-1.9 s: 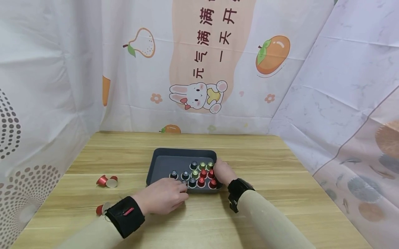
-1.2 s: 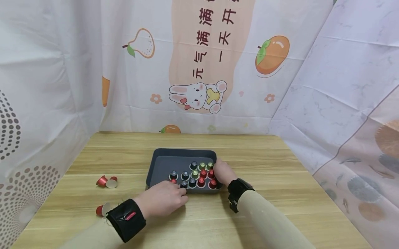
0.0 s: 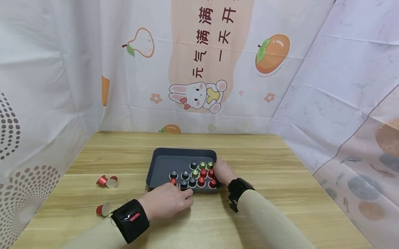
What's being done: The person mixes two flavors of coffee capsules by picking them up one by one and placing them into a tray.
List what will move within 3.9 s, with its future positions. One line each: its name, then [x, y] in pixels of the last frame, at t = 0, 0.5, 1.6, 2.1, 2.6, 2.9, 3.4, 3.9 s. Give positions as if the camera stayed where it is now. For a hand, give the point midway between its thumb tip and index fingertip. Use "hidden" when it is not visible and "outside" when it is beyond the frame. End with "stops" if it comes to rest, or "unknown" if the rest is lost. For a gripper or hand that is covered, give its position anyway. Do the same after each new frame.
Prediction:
left hand: [186, 206] [188, 205] [188, 207] [192, 209] [192, 210] [192, 210] [190, 207] [187, 194]

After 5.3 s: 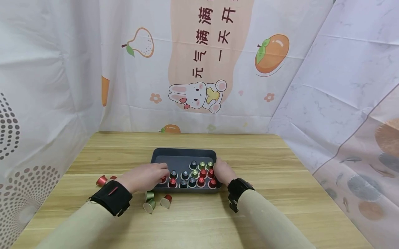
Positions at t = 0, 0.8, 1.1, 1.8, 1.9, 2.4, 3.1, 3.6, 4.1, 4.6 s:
left hand: [166, 182] [168, 184] [169, 184] [172, 183] [173, 184] [172, 197] [170, 206] [172, 208] [176, 208] [178, 209]

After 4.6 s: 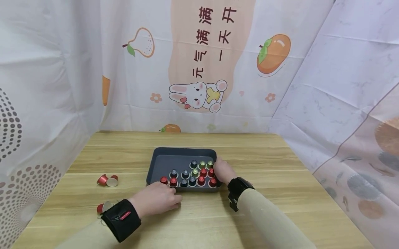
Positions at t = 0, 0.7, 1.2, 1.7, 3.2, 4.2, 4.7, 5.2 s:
red coffee capsule: hidden hidden [181, 203] [178, 193] [163, 167] [164, 171] stops
left hand: [179, 208] [184, 210] [186, 207] [186, 197] [169, 170] [168, 174] stops

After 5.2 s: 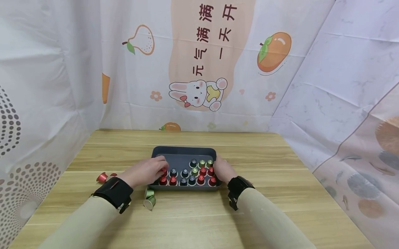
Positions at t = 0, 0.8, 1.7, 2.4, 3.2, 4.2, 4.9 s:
green coffee capsule: [150, 203] [150, 203] [150, 203] hidden hidden [154, 206] [159, 201]
left hand: [169, 174] [170, 187] [163, 197] [160, 206] [157, 208] [157, 209] [163, 204]

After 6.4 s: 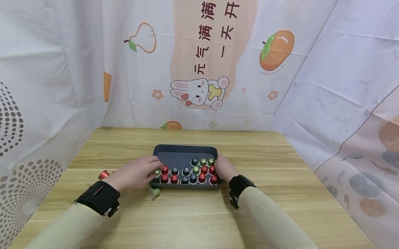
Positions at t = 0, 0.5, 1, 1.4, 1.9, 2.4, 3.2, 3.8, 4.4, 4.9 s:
left hand: [162, 175] [160, 176] [161, 178] [160, 179] [162, 179] [163, 186] [167, 191] [163, 188] [159, 188] [157, 192]

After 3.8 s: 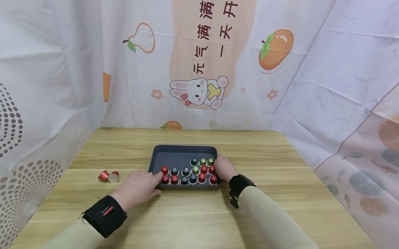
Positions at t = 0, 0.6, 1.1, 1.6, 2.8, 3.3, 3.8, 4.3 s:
green coffee capsule: hidden hidden hidden [145, 192] [154, 163] [156, 163] [156, 164] [157, 166]
left hand: [163, 188] [159, 188] [157, 191] [156, 187] [162, 164] stops

